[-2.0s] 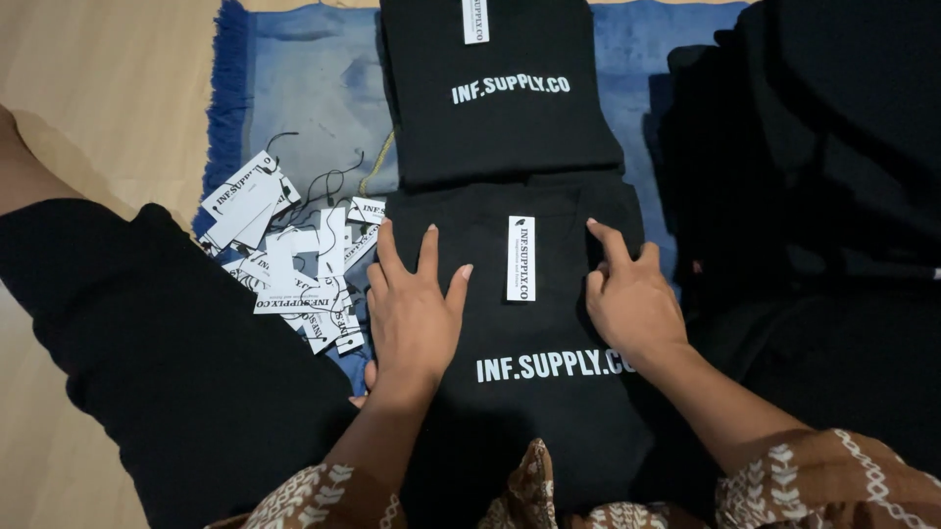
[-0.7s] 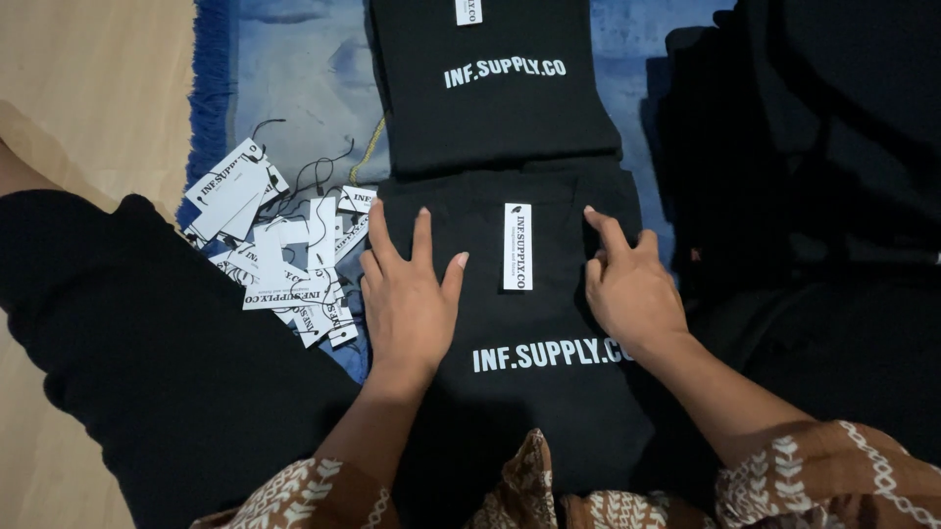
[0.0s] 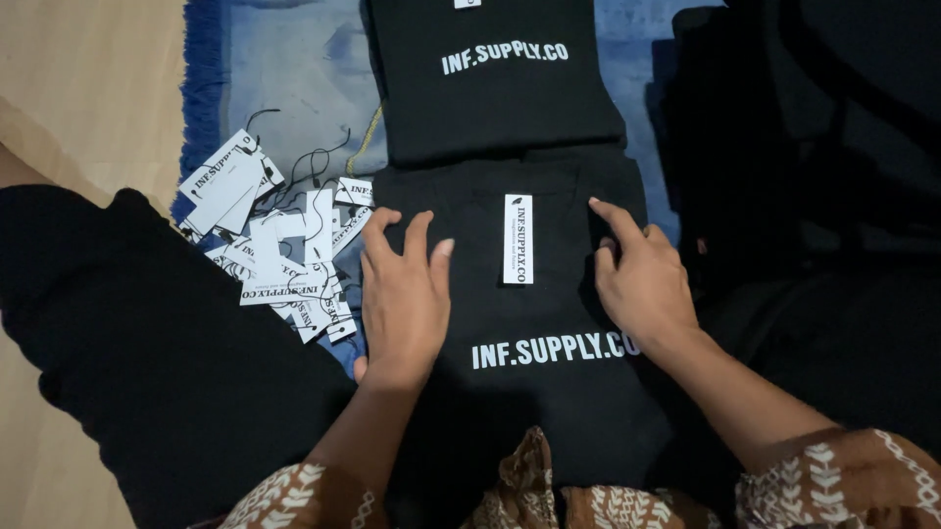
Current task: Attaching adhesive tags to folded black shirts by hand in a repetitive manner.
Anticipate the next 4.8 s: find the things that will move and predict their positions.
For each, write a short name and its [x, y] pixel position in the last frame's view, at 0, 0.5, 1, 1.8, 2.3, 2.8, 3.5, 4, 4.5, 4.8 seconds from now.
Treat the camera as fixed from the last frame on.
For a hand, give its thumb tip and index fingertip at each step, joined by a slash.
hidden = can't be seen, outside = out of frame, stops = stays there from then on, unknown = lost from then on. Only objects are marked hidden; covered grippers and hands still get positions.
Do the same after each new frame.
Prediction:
folded black shirt with white INF.SUPPLY.CO lettering: [518, 332] [515, 339] [516, 329] [511, 260] [489, 169] [480, 58] [479, 67] [489, 45] [473, 45] [469, 18]
left hand: [447, 248]/[427, 218] [399, 239]/[370, 238] [389, 229]/[376, 229] [351, 141]/[380, 113] [307, 42]/outside outside [337, 8]/outside [350, 39]/[316, 20] [348, 58]/outside [326, 22]/outside
right hand: [608, 247]/[592, 208] [616, 229]/[631, 240] [620, 223]/[615, 223] [642, 151]/[633, 129] [635, 43]/outside outside [610, 19]/outside [643, 6]/outside [622, 41]/outside [641, 14]/outside

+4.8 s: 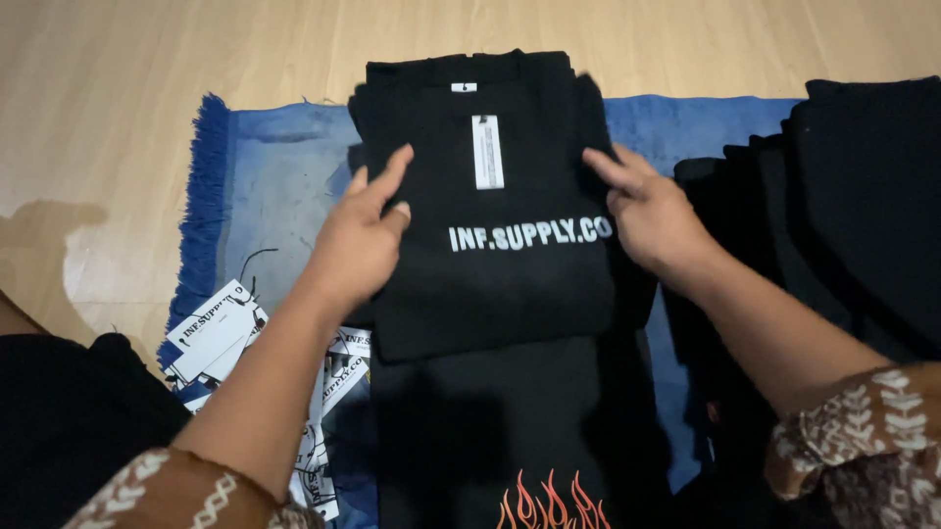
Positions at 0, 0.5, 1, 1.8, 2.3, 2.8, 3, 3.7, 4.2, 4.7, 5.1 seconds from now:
folded black shirt with white INF.SUPPLY.CO lettering: [503, 219] [497, 189] [522, 241] stops
white hang tag with black string: [352, 392] [352, 392] [352, 392] [352, 392] [352, 392] [352, 392] [352, 392] [336, 373] [432, 367] [553, 424] [557, 419]
left hand: [397, 207]/[407, 148] [414, 221]/[389, 180] [446, 283]/[420, 250] [526, 397]/[503, 345] [524, 408]/[500, 355] [519, 417]/[504, 361] [465, 401]/[451, 361] [334, 380]/[304, 370] [422, 354]/[408, 345] [542, 408]/[531, 399] [524, 385]/[517, 389]
right hand: [624, 202]/[588, 153] [594, 224]/[587, 179] [579, 279]/[572, 243] [549, 401]/[549, 351] [548, 406]/[548, 360] [551, 419]/[531, 362] [549, 417]/[530, 364] [545, 419]/[525, 364] [554, 418]/[536, 363] [552, 438]/[571, 417] [541, 439]/[556, 404]

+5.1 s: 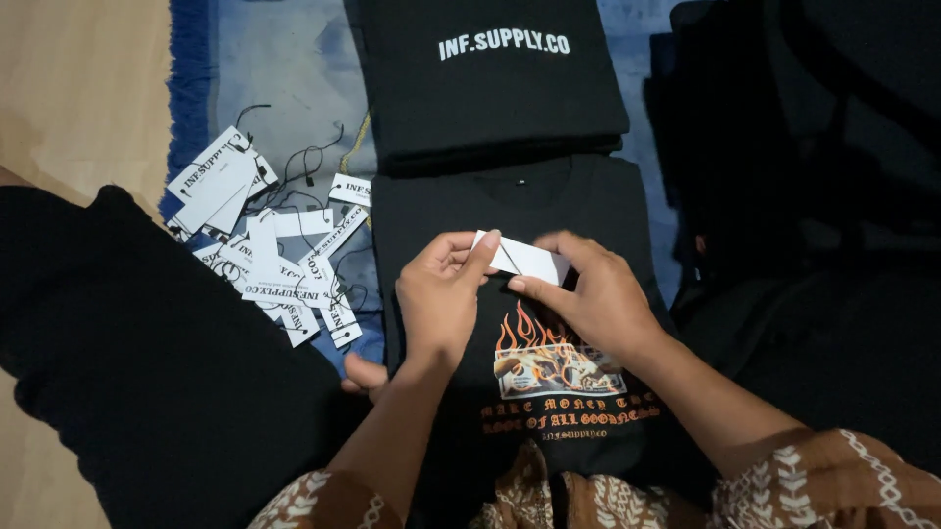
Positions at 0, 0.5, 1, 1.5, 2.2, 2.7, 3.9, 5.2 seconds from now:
white hang tag with black string: [522, 259] [533, 268] [569, 254] [559, 250] [543, 261] [549, 268] [561, 277] [561, 296]
left hand: [497, 237]/[491, 243] [507, 253]/[504, 247] [437, 228]/[448, 233] [409, 216]/[434, 227] [528, 251]/[530, 276] [522, 244]/[519, 271] [512, 247]/[504, 244] [537, 269]/[516, 262]
right hand: [515, 290]/[532, 256] [533, 263]/[529, 257] [576, 243]/[563, 242] [570, 237]/[561, 242] [542, 266]/[526, 244] [539, 268]/[527, 246] [554, 256]/[547, 238] [556, 262]/[542, 256]

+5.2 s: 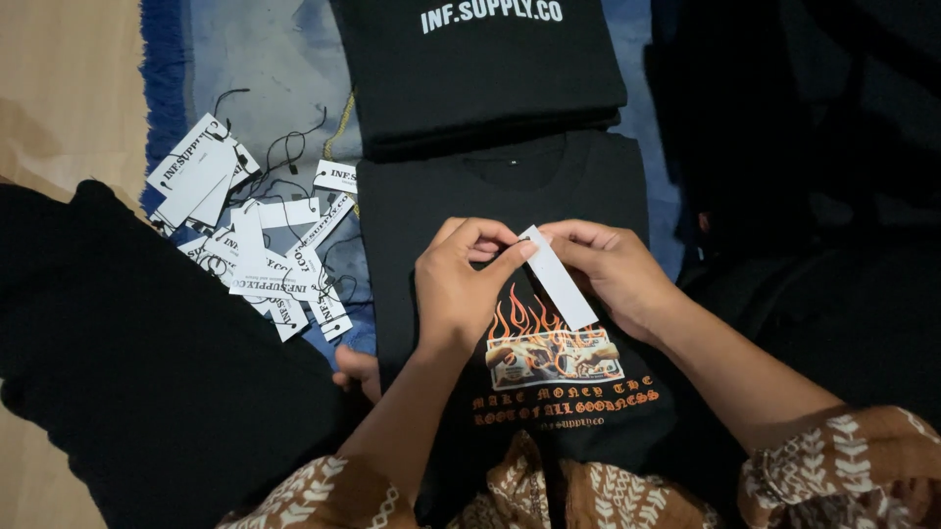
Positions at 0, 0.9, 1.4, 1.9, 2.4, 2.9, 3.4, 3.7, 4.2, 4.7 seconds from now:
white hang tag with black string: [557, 278] [564, 286] [563, 282] [564, 277] [552, 227] [494, 198] [451, 249] [450, 239] [425, 223] [452, 322]
left hand: [533, 251]/[511, 245] [534, 261]/[520, 257] [534, 257]/[524, 245] [527, 253]/[519, 242] [510, 227]/[500, 220] [448, 196]/[449, 188] [439, 217]/[439, 190] [434, 206]/[430, 188] [514, 197]/[520, 164] [499, 185]/[491, 185]
right hand: [551, 245]/[537, 239] [548, 255]/[536, 253] [552, 252]/[538, 253] [548, 248]/[537, 250] [583, 207]/[575, 202] [632, 195]/[619, 196] [633, 193]/[623, 195] [631, 191]/[619, 193] [556, 194]/[550, 193] [522, 176]/[510, 176]

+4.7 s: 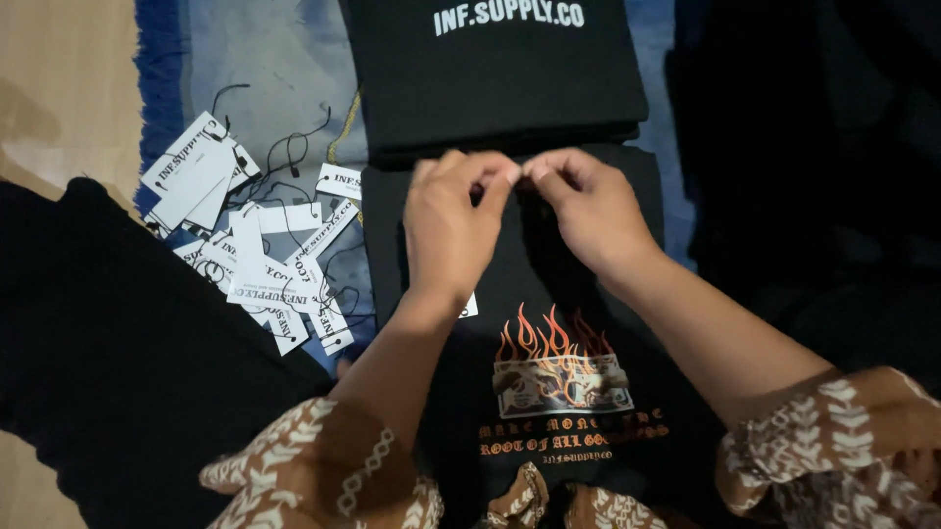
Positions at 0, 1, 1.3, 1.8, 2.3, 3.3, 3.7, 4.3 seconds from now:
left hand: [518, 178]/[511, 178] [504, 182]/[500, 184] [503, 165]/[503, 169] [510, 178]/[511, 174] [514, 175]/[518, 176] [513, 179]/[520, 179] stops
right hand: [538, 174]/[526, 174] [533, 186]/[532, 174] [535, 170]/[536, 162] [533, 179]/[537, 173] [533, 189]/[537, 182] stops

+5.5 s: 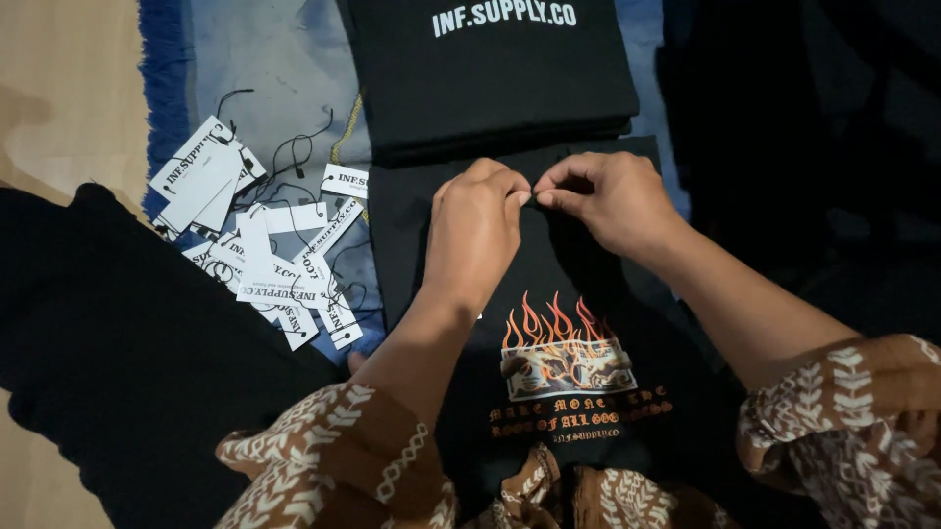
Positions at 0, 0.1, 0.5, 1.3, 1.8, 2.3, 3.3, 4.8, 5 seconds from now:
left hand: [520, 195]/[526, 192] [522, 196]/[528, 194] [523, 193]/[527, 191] [524, 191]/[528, 192] [522, 193]/[528, 192] [524, 181]/[520, 176] [516, 178]/[503, 185] [515, 195]/[517, 198] [513, 192]/[515, 198]
right hand: [546, 204]/[546, 194] [545, 202]/[545, 194] [544, 203]/[544, 195] [546, 197]/[544, 192] [552, 193]/[543, 182] [543, 189]/[541, 171] [533, 188]/[536, 171] [537, 201]/[541, 196] [537, 199]/[542, 197]

